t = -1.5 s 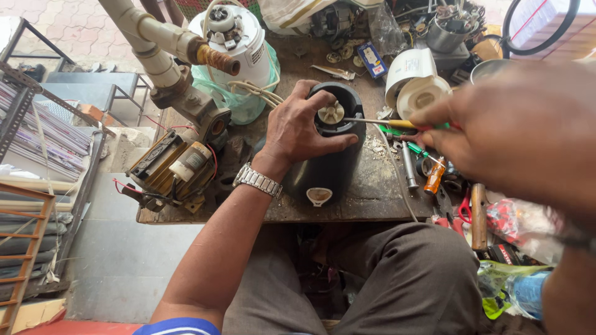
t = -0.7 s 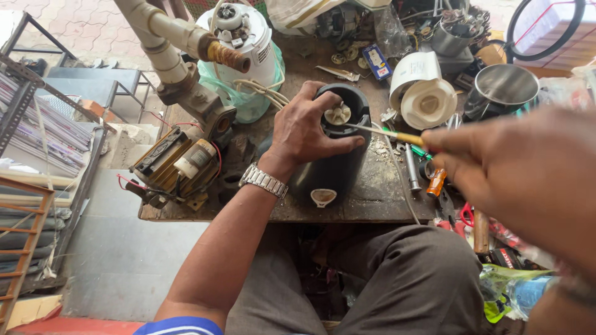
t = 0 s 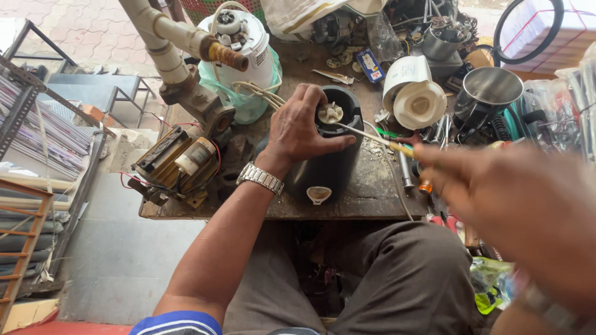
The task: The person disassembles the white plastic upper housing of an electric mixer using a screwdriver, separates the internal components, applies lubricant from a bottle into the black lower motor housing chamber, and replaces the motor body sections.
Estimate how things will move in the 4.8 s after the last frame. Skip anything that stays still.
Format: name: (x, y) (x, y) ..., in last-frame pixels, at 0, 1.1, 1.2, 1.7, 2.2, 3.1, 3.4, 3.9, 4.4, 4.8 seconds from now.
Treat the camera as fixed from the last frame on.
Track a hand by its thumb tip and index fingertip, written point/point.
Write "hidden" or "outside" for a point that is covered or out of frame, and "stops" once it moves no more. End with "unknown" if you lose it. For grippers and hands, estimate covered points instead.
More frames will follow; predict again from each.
red and yellow screwdriver: (402, 149) (414, 124) (405, 135) (405, 153) (403, 165) (411, 130) (405, 179) (417, 157) (413, 120) (405, 165)
left hand: (352, 143)/(322, 106) (354, 142)/(321, 101) (355, 143)/(329, 97) (353, 146)/(335, 102) (354, 144)/(332, 94) (355, 142)/(335, 100) (356, 141)/(328, 103) (355, 142)/(322, 105) (353, 143)/(334, 97) (355, 145)/(335, 102)
right hand: (433, 185)/(430, 163) (423, 145)/(420, 128) (431, 162)/(430, 145) (437, 188)/(431, 166) (420, 207)/(418, 180) (436, 169)/(429, 145) (416, 225)/(422, 199) (436, 195)/(436, 164) (444, 136)/(444, 120) (422, 198)/(425, 169)

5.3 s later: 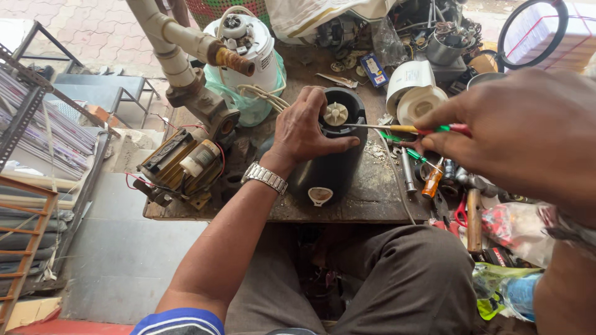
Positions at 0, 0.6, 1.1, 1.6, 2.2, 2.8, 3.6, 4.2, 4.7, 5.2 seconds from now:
red and yellow screwdriver: (406, 128) (401, 152) (484, 134) (439, 135) (431, 122) (431, 122) (431, 122) (431, 122) (431, 122) hidden
white plastic coupler: (335, 114) (333, 103) (345, 107) (366, 66) hidden hidden hidden hidden hidden hidden
oil bottle with red cap: (499, 153) (499, 153) (499, 153) (499, 153) (499, 153) (498, 157) (511, 144) (432, 65) (393, 82) (389, 84)
black mixer motor base: (325, 164) (321, 164) (333, 154) (329, 145) (329, 145) (335, 156) (332, 158) stops
left hand: (353, 143)/(321, 109) (356, 143)/(333, 98) (352, 117)/(334, 101) (363, 60)/(351, 65) (310, 44)/(304, 31) (366, 132)/(335, 92) (362, 133)/(333, 116) (363, 129)/(321, 80) (362, 134)/(317, 80) (362, 134)/(319, 81)
right hand: (419, 146)/(425, 126) (433, 192)/(432, 165) (480, 159)/(484, 146) (425, 124)/(431, 110) (450, 85)/(442, 76) (509, 154)/(559, 148) (496, 136)/(525, 140) (421, 75)/(442, 50) (381, 92)/(413, 54) (376, 97)/(407, 59)

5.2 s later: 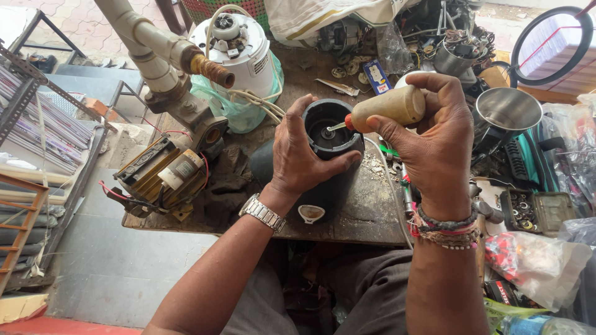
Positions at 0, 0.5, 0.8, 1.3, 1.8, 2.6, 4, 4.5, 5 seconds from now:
oil bottle with red cap: (386, 109) (386, 111) (386, 109) (383, 109) (385, 109) (385, 111) (382, 113) (476, 95) (570, 147)
black mixer motor base: (319, 182) (319, 183) (319, 183) (317, 183) (317, 183) (317, 183) (318, 183) (323, 179) (328, 172)
left hand: (356, 157)/(310, 97) (355, 157)/(306, 94) (355, 157)/(304, 93) (355, 157)/(304, 93) (355, 157)/(306, 93) (355, 157)/(304, 93) (356, 158)/(305, 93) (357, 156)/(304, 86) (356, 152)/(307, 87)
right hand: (372, 121)/(409, 80) (369, 121)/(408, 81) (371, 120)/(407, 82) (366, 119)/(404, 81) (367, 119)/(405, 85) (366, 120)/(405, 84) (365, 122)/(405, 85) (512, 96)/(499, 84) (546, 151)/(595, 133)

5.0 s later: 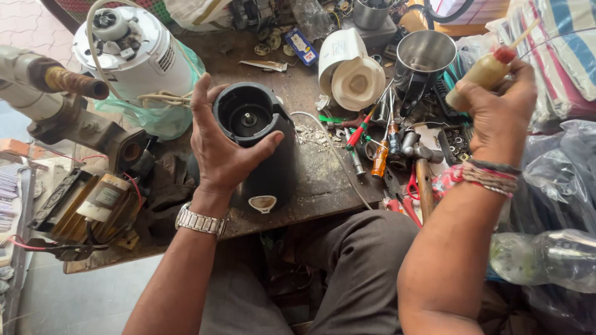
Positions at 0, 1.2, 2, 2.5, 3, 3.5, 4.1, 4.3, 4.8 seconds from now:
oil bottle with red cap: (481, 77) (425, 128) stops
black mixer motor base: (260, 163) (245, 149) (236, 152) (222, 167) (222, 169) (225, 168) (226, 163) (229, 169) (243, 175)
left hand: (279, 136)/(204, 79) (265, 190)/(192, 138) (264, 189)/(193, 140) (266, 231)/(248, 214) (281, 241)/(249, 204) (299, 240)/(260, 202) (246, 238)/(252, 210) (227, 203)/(237, 211) (272, 155)/(207, 97)
right hand: (461, 87)/(499, 59) (261, 162)/(278, 65) (228, 156)/(258, 81) (229, 159)/(250, 89) (230, 164)/(247, 92) (230, 157)/(250, 92) (231, 160)/(249, 90) (235, 165)/(250, 91) (323, 75)/(319, 63)

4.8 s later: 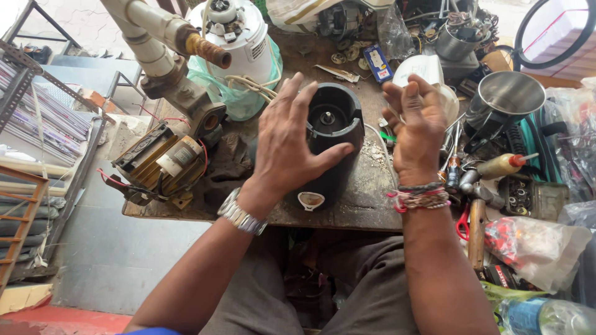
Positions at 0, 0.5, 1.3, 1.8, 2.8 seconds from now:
black mixer motor base: (319, 158) (308, 157) (316, 142) (307, 148) (307, 148)
left hand: (348, 147)/(310, 81) (350, 137)/(311, 77) (340, 149)/(290, 89) (298, 199)/(255, 155) (236, 195)/(224, 194)
right hand: (414, 86)/(409, 76) (387, 92)/(390, 85) (392, 82)/(410, 71) (400, 96)/(458, 69) (385, 101)/(399, 81)

